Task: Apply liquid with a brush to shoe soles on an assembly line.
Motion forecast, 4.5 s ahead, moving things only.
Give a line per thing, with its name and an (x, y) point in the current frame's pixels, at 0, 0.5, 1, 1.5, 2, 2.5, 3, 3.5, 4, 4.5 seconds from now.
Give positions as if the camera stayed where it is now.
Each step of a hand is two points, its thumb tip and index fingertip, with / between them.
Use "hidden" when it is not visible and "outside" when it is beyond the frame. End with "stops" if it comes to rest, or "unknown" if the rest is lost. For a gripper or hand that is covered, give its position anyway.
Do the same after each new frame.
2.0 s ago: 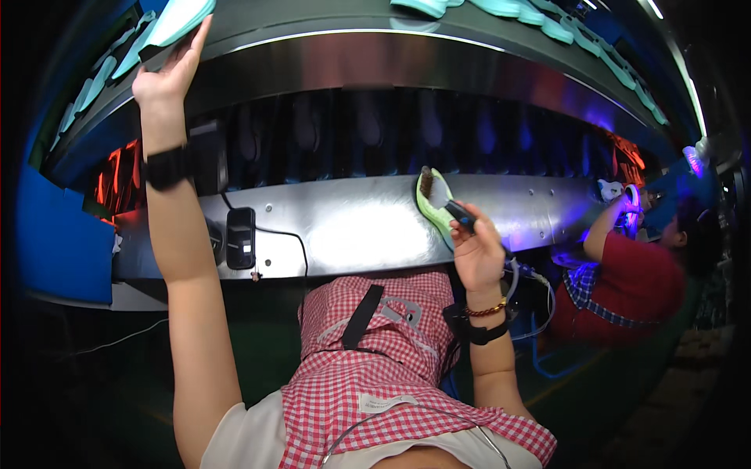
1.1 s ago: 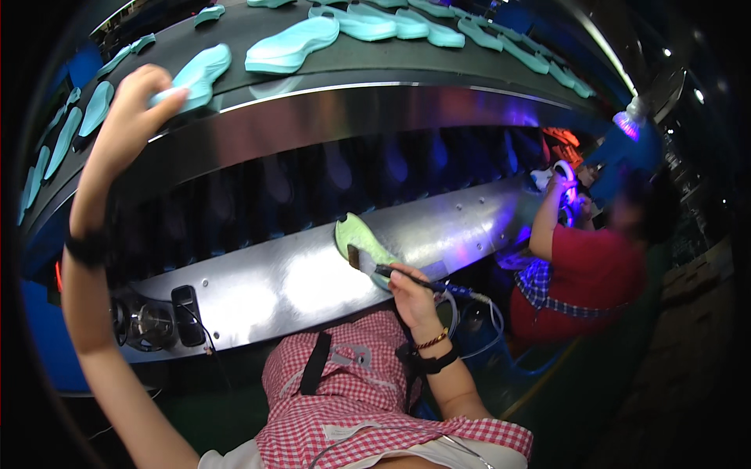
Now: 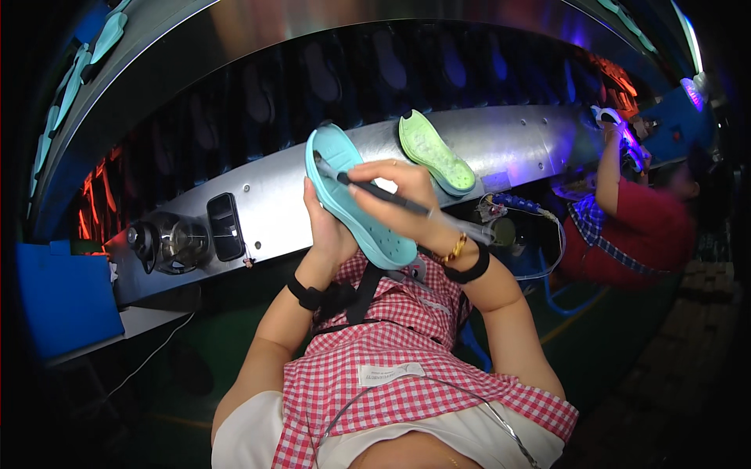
black-handled brush with feed tube: (366, 188) (386, 205) (394, 213) (403, 218) (395, 258) (408, 235) (424, 269) (384, 253) (403, 232) (388, 221)
turquoise shoe sole: (356, 199) (350, 206) (300, 171) (285, 162) (378, 164) (363, 212) (318, 203) (320, 199) (300, 194) (303, 151)
left hand: (307, 180)/(355, 165) (290, 178)/(356, 160) (230, 181)/(280, 133) (209, 165)/(270, 115) (321, 179)/(362, 172) (307, 189)/(344, 200) (206, 178)/(265, 176) (256, 181)/(317, 156) (221, 185)/(291, 139) (244, 189)/(308, 143)
right hand: (360, 192)/(358, 175) (379, 219)/(369, 200) (397, 228)/(388, 208) (411, 227)/(401, 210) (400, 274)/(386, 260) (423, 256)/(410, 246) (434, 283)/(427, 271) (377, 256)/(367, 241) (399, 252)/(387, 228) (402, 223)/(389, 206)

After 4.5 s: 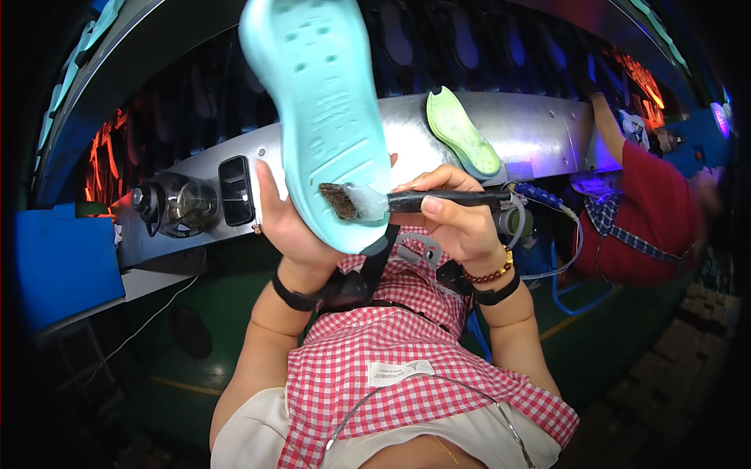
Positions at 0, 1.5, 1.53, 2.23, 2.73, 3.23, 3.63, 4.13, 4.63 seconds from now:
black-handled brush with feed tube: (413, 202) (464, 237) (455, 218) (440, 171) (439, 205) (475, 155) (484, 157) (456, 153) (384, 154)
turquoise shoe sole: (326, 117) (394, 186) (396, 185) (395, 158) (359, 147) outside stops
turquoise shoe sole: hidden hidden hidden hidden hidden outside outside (325, 158) (372, 178)
left hand: (257, 156)/(332, 109) (355, 158)/(382, 165) (354, 158)/(381, 166) (338, 150)/(378, 150) (300, 150)/(334, 132) outside outside (280, 153)/(343, 149) (317, 157)/(369, 142)
right hand: (429, 205)/(416, 185) (459, 250)/(438, 246) (460, 243)/(439, 239) (437, 174)/(426, 159) (451, 214)/(439, 191) (491, 157)/(479, 142) (489, 162)/(487, 146) (461, 157)/(457, 141) (375, 160)/(372, 141)

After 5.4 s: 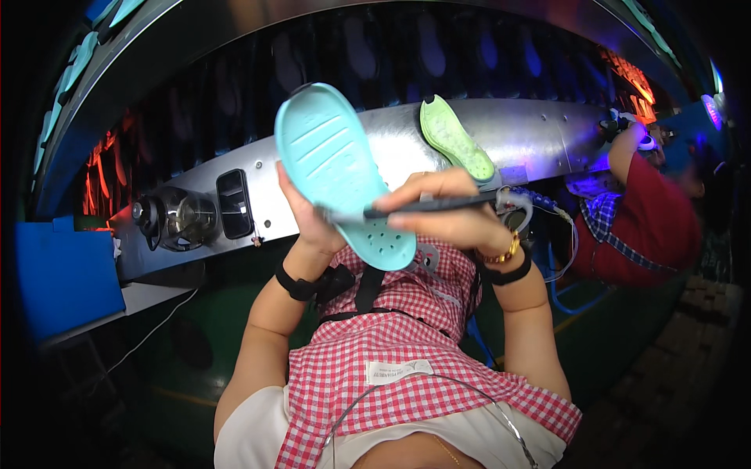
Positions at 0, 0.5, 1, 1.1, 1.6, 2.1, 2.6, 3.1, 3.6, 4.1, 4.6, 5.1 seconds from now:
black-handled brush with feed tube: (401, 209) (411, 205) (415, 234) (417, 218) (440, 257) (440, 236) (397, 190) (396, 237) (410, 206) (392, 227) (409, 254) (434, 240)
turquoise shoe sole: (340, 176) (287, 152) (358, 121) (374, 126) (394, 192) (356, 184) (351, 187) (321, 182) (289, 146) (328, 124) (340, 121) (392, 190)
left hand: (278, 165)/(343, 139) (214, 178)/(278, 118) (287, 160)/(342, 137) (301, 156)/(350, 138) (347, 186)/(372, 184) (260, 179)/(309, 174) (282, 161)/(348, 138) (251, 160)/(326, 128) (201, 154)/(279, 100) (259, 156)/(320, 121) (275, 137)/(323, 116) (348, 163)/(378, 172)
right hand: (400, 221)/(388, 202) (413, 221)/(404, 203) (412, 243)/(400, 225) (418, 249)/(405, 229) (442, 262)/(423, 258) (442, 251)/(435, 241) (392, 200)/(387, 183) (389, 243)/(379, 227) (420, 218)/(407, 197) (395, 230)/(382, 210) (413, 262)/(394, 244) (434, 253)/(415, 245)

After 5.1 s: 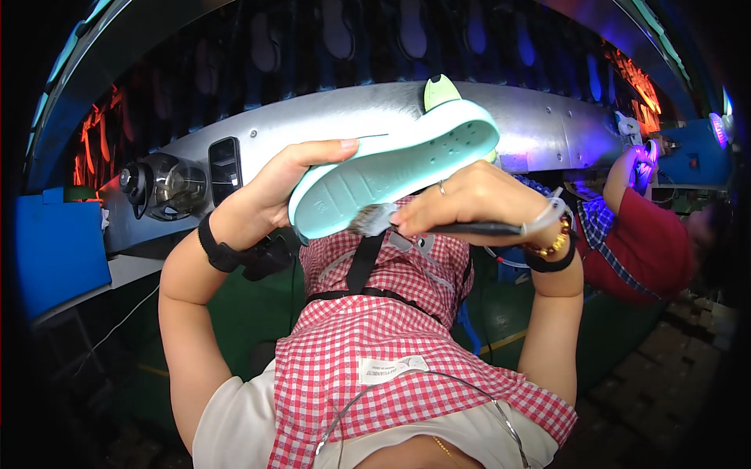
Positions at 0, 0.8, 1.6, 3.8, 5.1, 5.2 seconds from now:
black-handled brush with feed tube: (437, 224) (451, 131) (464, 155) (406, 135) (424, 193) (418, 166)
turquoise shoe sole: (393, 168) (384, 141) hidden hidden hidden hidden
turquoise shoe sole: hidden hidden hidden (366, 165) (338, 136) (330, 126)
right hand: (434, 238)/(416, 228) (445, 133)/(444, 118) (466, 157)/(459, 146) (405, 140)/(399, 127) (415, 206)/(405, 181) (416, 176)/(411, 151)

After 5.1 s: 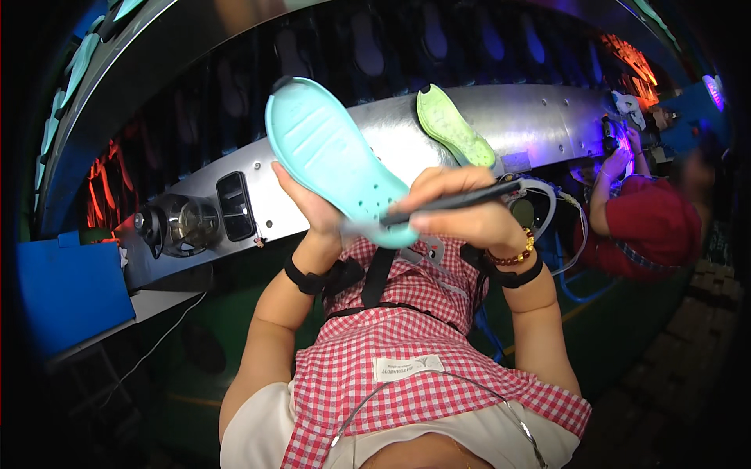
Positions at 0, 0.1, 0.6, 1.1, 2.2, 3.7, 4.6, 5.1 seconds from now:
black-handled brush with feed tube: (422, 211) (415, 185) (424, 192) (418, 218) (453, 256) (427, 232) (413, 206) (417, 226)
turquoise shoe sole: (337, 162) (327, 153) (292, 139) (388, 123) (334, 174) (293, 141) (342, 105) (399, 145)
left hand: (277, 161)/(343, 130) (261, 167)/(328, 124) (217, 162)/(289, 95) (317, 149)/(368, 134) (252, 163)/(307, 136) (201, 151)/(295, 88) (262, 140)/(320, 105) (345, 136)/(380, 141)
right hand: (415, 225)/(402, 201) (413, 194)/(405, 171) (427, 202)/(416, 183) (412, 234)/(400, 217) (457, 269)/(451, 251) (436, 248)/(423, 232) (417, 211)/(406, 188) (425, 237)/(412, 229)

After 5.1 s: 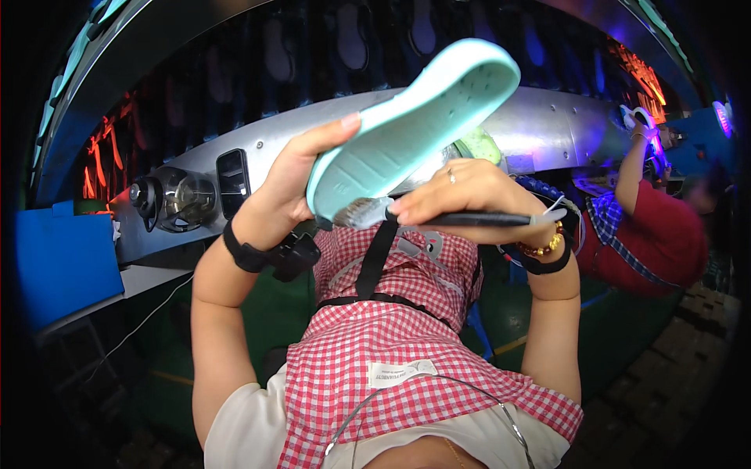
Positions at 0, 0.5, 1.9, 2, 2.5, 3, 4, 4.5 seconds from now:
black-handled brush with feed tube: (425, 215) (455, 193) (497, 149) (499, 155) (495, 165) (475, 158) (486, 147) (500, 140)
turquoise shoe sole: (411, 131) (395, 163) hidden hidden hidden hidden hidden hidden
left hand: (357, 117)/(391, 126) (352, 144)/(376, 152) (490, 381)/(530, 348) (496, 382)/(528, 354) (556, 454)/(589, 413) (528, 444)/(576, 419) outside outside
right hand: (432, 226)/(419, 217) (463, 207)/(447, 195) (511, 152)/(503, 141) (511, 158)/(503, 148) (502, 167)/(494, 156) (485, 159)/(475, 149) (493, 150)/(485, 140) (506, 145)/(501, 133)

